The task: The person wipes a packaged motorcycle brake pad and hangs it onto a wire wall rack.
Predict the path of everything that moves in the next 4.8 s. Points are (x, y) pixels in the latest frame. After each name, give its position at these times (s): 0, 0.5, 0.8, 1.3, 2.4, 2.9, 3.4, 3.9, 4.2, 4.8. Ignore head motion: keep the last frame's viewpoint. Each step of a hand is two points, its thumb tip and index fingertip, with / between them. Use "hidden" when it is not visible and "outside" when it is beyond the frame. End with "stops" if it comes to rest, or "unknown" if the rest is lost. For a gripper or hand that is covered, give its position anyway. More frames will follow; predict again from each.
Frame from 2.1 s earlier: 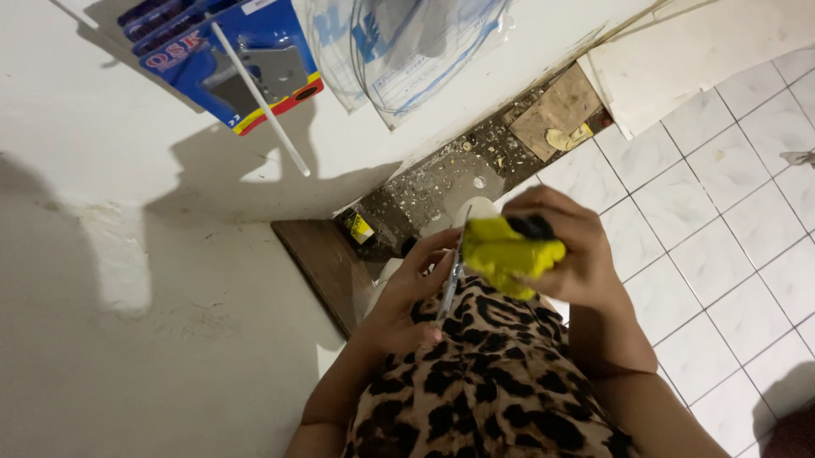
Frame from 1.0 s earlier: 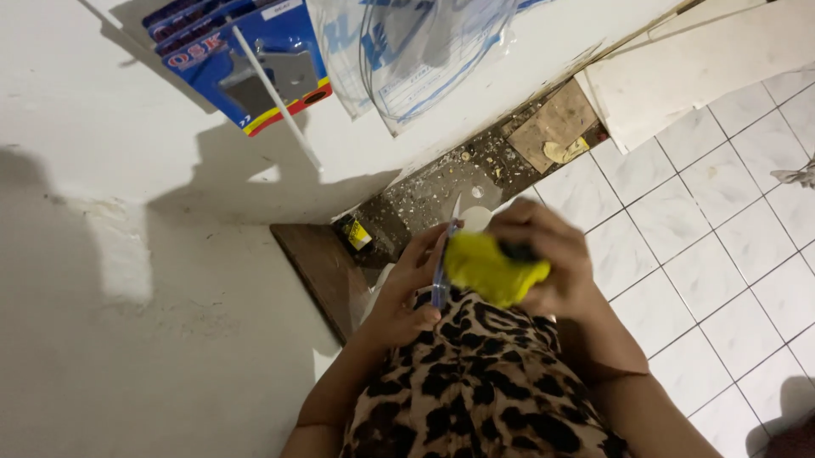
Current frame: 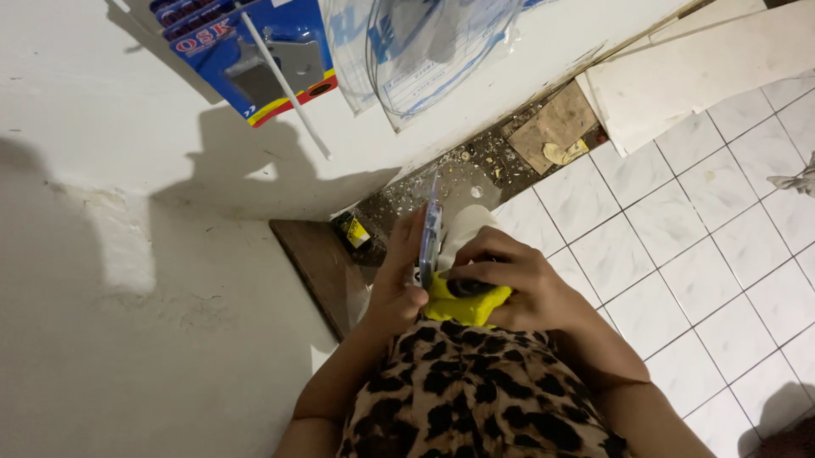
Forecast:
blue OSK brake pad package: (429, 238) (417, 242) (428, 238) (421, 230) (386, 232) (389, 254) (387, 253) (387, 256) (391, 255) (433, 256)
yellow cloth with black-handled brush: (466, 299) (479, 296) (468, 281) (461, 276) (445, 300) (454, 271) (461, 276) (478, 259) (479, 273) (512, 242)
left hand: (423, 298)/(427, 209) (415, 293)/(412, 212) (416, 280)/(420, 211) (412, 270)/(417, 213) (360, 277)/(414, 211) (368, 292)/(422, 246) (369, 311)/(413, 288) (355, 306)/(411, 223) (358, 294)/(410, 246) (407, 271)/(431, 265)
right hand: (462, 317)/(450, 274) (482, 312)/(466, 266) (472, 287)/(463, 244) (463, 283)/(454, 249) (450, 311)/(446, 269) (453, 293)/(452, 256) (464, 284)/(467, 244) (476, 277)/(482, 237) (474, 284)/(483, 244) (511, 262)/(515, 220)

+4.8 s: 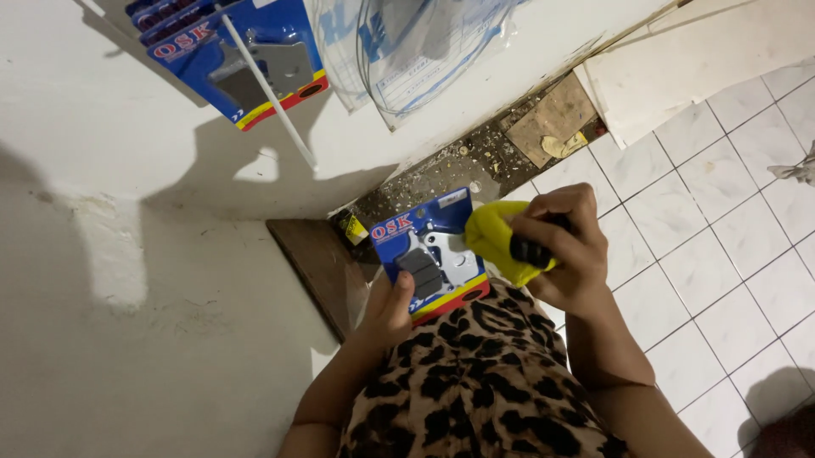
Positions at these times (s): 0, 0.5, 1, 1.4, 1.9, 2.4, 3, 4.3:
yellow cloth with black-handled brush: (509, 242) (508, 239) (503, 257) (512, 261) (510, 267) (514, 266) (483, 272) (514, 213)
left hand: (405, 273)/(429, 265) (399, 274)/(407, 272) (391, 277)/(415, 267) (403, 280)/(403, 277) (405, 281)/(428, 279) (416, 286)/(426, 291) (424, 267)/(420, 286) (400, 279)/(402, 271)
right hand: (509, 262)/(512, 220) (486, 279)/(486, 255) (497, 284)/(486, 254) (495, 289)/(491, 242) (494, 296)/(486, 245) (482, 282)/(485, 248) (466, 294)/(462, 257) (498, 239)/(497, 185)

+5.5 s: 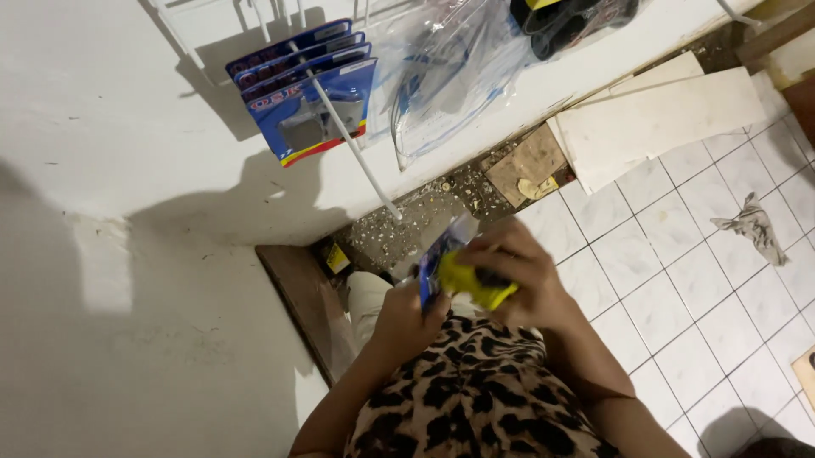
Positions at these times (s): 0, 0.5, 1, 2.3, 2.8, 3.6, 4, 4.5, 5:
blue OSK brake pad package: (442, 260) (409, 245) (410, 249) (414, 257) (434, 267) (434, 257) (430, 270) (436, 271) (448, 267)
yellow cloth with black-handled brush: (476, 277) (510, 243) (463, 293) (466, 309) (502, 266) (468, 295) (482, 279) (486, 279) (478, 295)
left hand: (445, 295)/(440, 285) (405, 266)/(428, 254) (428, 311)/(406, 274) (420, 303)/(446, 281) (413, 305)/(444, 292) (428, 311)/(428, 295) (441, 302)/(446, 272) (439, 297)/(439, 268) (438, 300)/(444, 245)
right hand: (471, 295)/(465, 258) (491, 259)/(509, 220) (462, 304)/(462, 275) (468, 312)/(468, 277) (487, 300)/(495, 260) (457, 307)/(470, 270) (467, 281)/(488, 247) (475, 303)/(483, 262) (471, 320)/(473, 271)

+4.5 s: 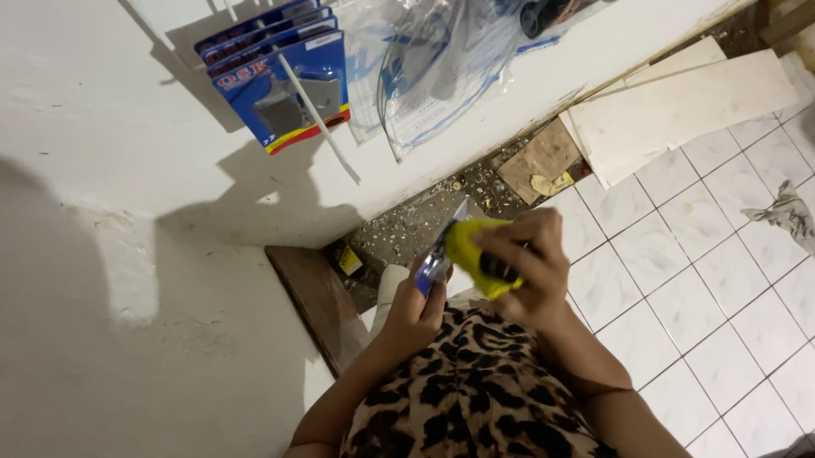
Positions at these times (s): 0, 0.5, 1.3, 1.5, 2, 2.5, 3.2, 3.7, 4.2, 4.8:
yellow cloth with black-handled brush: (484, 256) (476, 273) (504, 239) (506, 241) (517, 232) (470, 293) (470, 289) (504, 249) (468, 292) (471, 289)
left hand: (442, 281)/(443, 252) (439, 281)/(444, 223) (441, 283)/(449, 234) (441, 283)/(455, 230) (458, 289)/(468, 271) (433, 283)/(449, 269) (451, 296)/(459, 283) (458, 283)/(458, 270) (452, 299)/(454, 291) (456, 285)/(455, 277)
right hand: (473, 280)/(481, 238) (470, 298)/(471, 249) (491, 252)/(499, 216) (495, 256)/(501, 218) (506, 237)/(517, 204) (463, 296)/(466, 267) (469, 293)/(474, 263) (493, 270)/(509, 234) (467, 305)/(473, 265) (468, 296)/(472, 256)

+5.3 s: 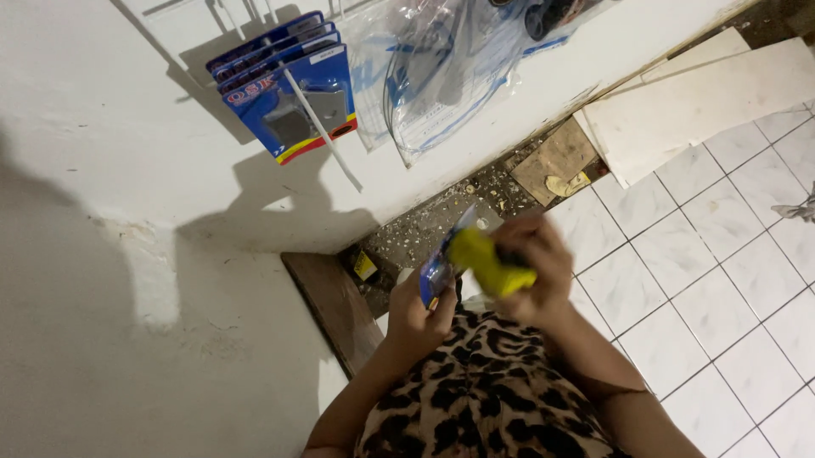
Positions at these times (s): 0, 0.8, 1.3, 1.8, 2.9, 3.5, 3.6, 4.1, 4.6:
yellow cloth with black-handled brush: (490, 262) (531, 267) (498, 268) (500, 259) (477, 267) (480, 261) (476, 269) (511, 224) (506, 239)
left hand: (453, 290)/(452, 272) (450, 297)/(448, 281) (449, 291)/(453, 281) (453, 307)/(456, 296) (459, 293)/(452, 265) (459, 289)/(447, 255) (462, 291)/(445, 252) (460, 291)/(456, 256) (457, 293)/(458, 277)
right hand: (477, 286)/(482, 244) (532, 293)/(526, 238) (484, 280)/(494, 237) (490, 274)/(497, 231) (467, 283)/(465, 244) (492, 282)/(471, 241) (481, 289)/(464, 251) (504, 235)/(511, 201) (500, 263)/(490, 237)

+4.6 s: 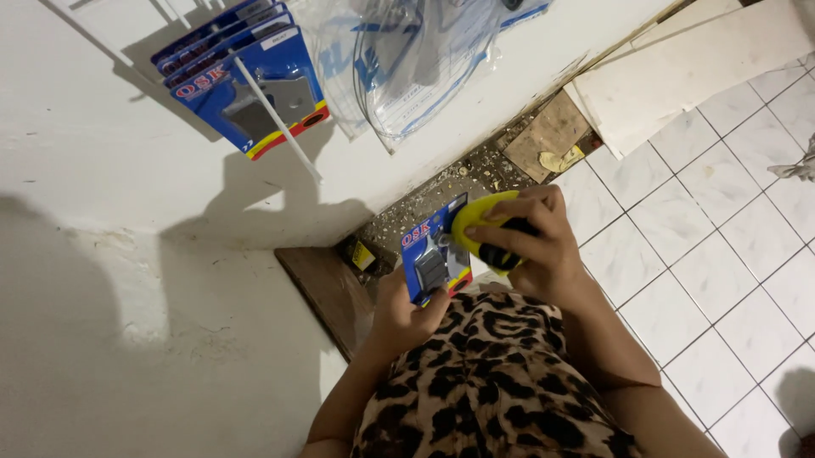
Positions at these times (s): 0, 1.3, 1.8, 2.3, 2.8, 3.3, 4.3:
yellow cloth with black-handled brush: (492, 230) (531, 260) (489, 258) (489, 249) (485, 254) (463, 279) (448, 277)
left hand: (447, 286)/(446, 271) (435, 298)/(420, 279) (430, 301)/(433, 291) (433, 300)/(433, 288) (444, 305)/(450, 272) (456, 305)/(451, 271) (458, 304)/(436, 249)
right hand: (487, 255)/(474, 229) (528, 281)/(525, 231) (487, 275)/(484, 223) (488, 262)/(490, 218) (471, 269)/(478, 220) (454, 299)/(453, 248) (444, 291)/(434, 245)

